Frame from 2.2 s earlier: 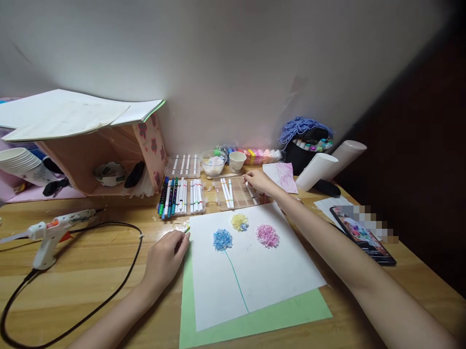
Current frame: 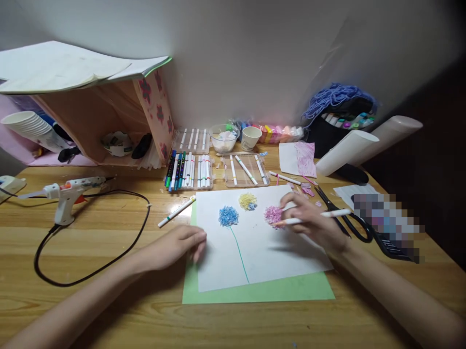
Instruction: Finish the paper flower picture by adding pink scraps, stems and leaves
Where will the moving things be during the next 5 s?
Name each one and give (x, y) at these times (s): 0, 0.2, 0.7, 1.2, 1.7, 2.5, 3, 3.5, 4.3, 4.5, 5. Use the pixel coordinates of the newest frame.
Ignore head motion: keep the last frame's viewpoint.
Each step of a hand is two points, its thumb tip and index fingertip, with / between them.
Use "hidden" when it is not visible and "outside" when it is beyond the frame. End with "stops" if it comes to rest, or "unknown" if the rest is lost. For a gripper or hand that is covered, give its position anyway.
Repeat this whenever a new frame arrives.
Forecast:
white marker with orange tip: (315, 217) (265, 233) (260, 232) (262, 232) (265, 235) (268, 239) (272, 241) (276, 256) (279, 259) (281, 265) (284, 271)
left hand: (213, 236)/(202, 258) (212, 224)/(211, 236) stops
right hand: (282, 217)/(276, 217) (249, 234)/(248, 231) (242, 231)/(245, 232) (243, 231)/(247, 233) (244, 236)/(251, 237) (249, 243)/(256, 245) (250, 246)/(258, 248) (255, 257)/(259, 259) (259, 262)/(261, 264) (262, 268)/(266, 272) (267, 281)/(268, 282)

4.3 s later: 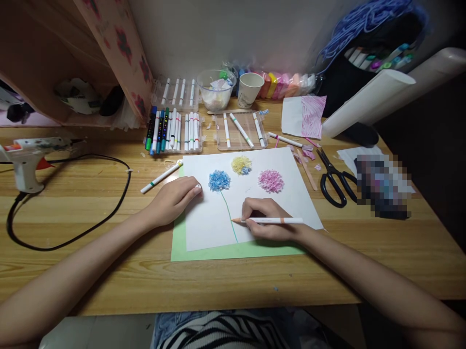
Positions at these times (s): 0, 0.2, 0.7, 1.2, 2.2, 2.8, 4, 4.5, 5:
white paper with flower picture: (248, 198) (248, 198) (248, 198) (248, 198) (248, 198) (248, 198) (249, 198) (256, 187) (253, 161)
white marker with orange tip: (269, 220) (271, 226) (274, 232) (272, 211) (260, 154) (218, 80) stops
white marker with green tip and yellow band: (162, 176) (162, 176) (162, 176) (162, 176) hidden (209, 187) (301, 161) (335, 149) (304, 134)
left hand: (200, 188)/(199, 199) (200, 188)/(199, 199) (200, 188)/(198, 198) (224, 208)/(217, 212) (186, 165)/(186, 162) (177, 200)/(175, 202) unknown
right hand: (248, 223)/(250, 225) (250, 229)/(255, 232) (255, 240)/(255, 241) (252, 212)/(240, 209) (241, 157)/(229, 157) (196, 209)/(191, 183) (281, 164)/(298, 158) (309, 142)/(327, 145) (290, 127)/(308, 126)

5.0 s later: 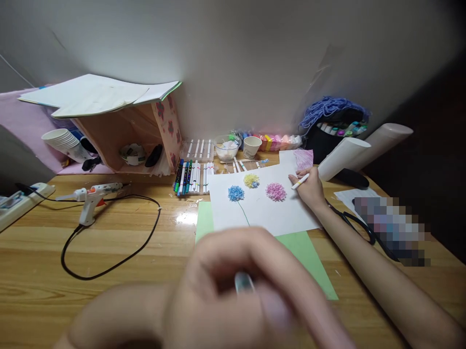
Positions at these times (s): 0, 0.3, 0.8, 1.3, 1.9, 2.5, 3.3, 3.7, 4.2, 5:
white paper with flower picture: (262, 201) (261, 205) (255, 208) (259, 206) stops
white marker with green tip and yellow band: (301, 180) (301, 197) (264, 204) (262, 207) (262, 206) (265, 208) (268, 212) (270, 214) (277, 221) (275, 226)
left hand: (256, 239)/(262, 236) (225, 205)/(215, 197) (215, 201)/(210, 205) (215, 201)/(210, 203) stops
right hand: (289, 174)/(303, 174) (284, 190)/(273, 195) (252, 206)/(252, 205) (250, 208)/(250, 207) (251, 208)/(251, 208) (253, 211)/(255, 211) (256, 218)/(257, 217) (257, 221)/(259, 220) (261, 223)/(262, 222) (261, 230)/(261, 228)

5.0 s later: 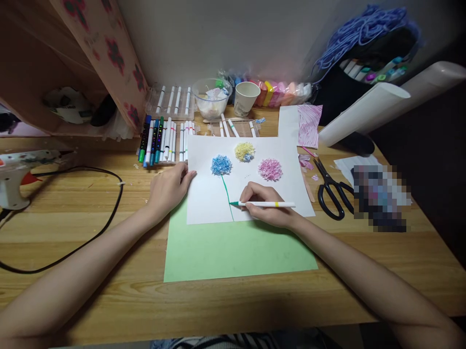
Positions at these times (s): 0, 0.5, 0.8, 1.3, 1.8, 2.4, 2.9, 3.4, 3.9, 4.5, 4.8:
white marker with green tip and yellow band: (263, 204) (265, 208) (265, 208) (267, 210) (266, 211) (262, 194) (248, 183) (250, 185) (253, 186) (258, 191) (259, 193)
right hand: (246, 207)/(246, 206) (249, 214)/(248, 212) (250, 215)/(249, 214) (250, 217)/(250, 216) (250, 218)/(251, 217) (246, 194)/(242, 190) (234, 181)/(234, 179) (236, 184)/(235, 183) (238, 186)/(240, 187) (241, 192)/(243, 193) (244, 197)/(245, 197)

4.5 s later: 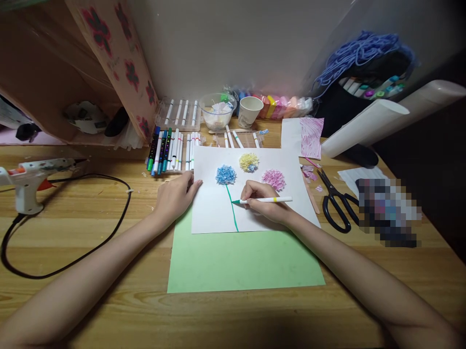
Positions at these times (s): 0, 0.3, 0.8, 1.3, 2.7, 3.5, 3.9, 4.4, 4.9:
right hand: (246, 202)/(248, 202) (249, 206)/(250, 207) (246, 202)/(246, 202) (247, 205)/(249, 206) (250, 213)/(250, 213) (244, 198)/(242, 198) (245, 200)/(243, 201) stops

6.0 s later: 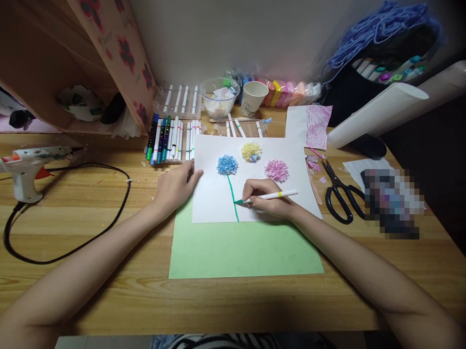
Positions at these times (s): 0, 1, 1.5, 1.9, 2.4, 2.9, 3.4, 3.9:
white marker with green tip and yellow band: (267, 197) (268, 201) (269, 202) (269, 204) (269, 206) (268, 205) (268, 189) (255, 185)
right hand: (249, 201)/(247, 203) (250, 207)/(248, 210) (251, 208)/(249, 212) (252, 210)/(249, 216) (252, 216)/(251, 220) (252, 214)/(251, 219) (250, 191)/(249, 193) (242, 183)/(237, 179)

